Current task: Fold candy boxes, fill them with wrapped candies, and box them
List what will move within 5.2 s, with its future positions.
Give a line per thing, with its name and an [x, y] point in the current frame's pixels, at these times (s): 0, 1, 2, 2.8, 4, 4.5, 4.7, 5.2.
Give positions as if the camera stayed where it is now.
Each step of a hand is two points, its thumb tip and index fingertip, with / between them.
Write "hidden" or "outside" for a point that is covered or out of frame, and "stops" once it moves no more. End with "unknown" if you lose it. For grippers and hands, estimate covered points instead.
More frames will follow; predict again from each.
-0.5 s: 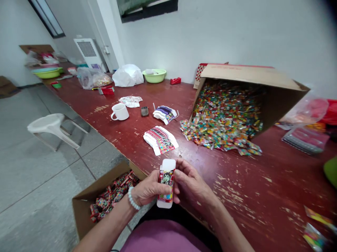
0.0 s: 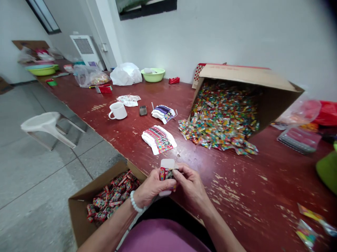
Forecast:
small colorful candy box: [167, 176] [171, 188] [169, 189] [169, 188] [172, 180] [178, 192] [178, 190] [172, 189]
left hand: [178, 182]/[176, 176] [171, 181]/[171, 177] [170, 168]/[180, 169] [172, 167]/[179, 167] [169, 182]/[170, 172] [182, 204]/[187, 186] [183, 199]/[186, 184] [172, 169]/[181, 177]

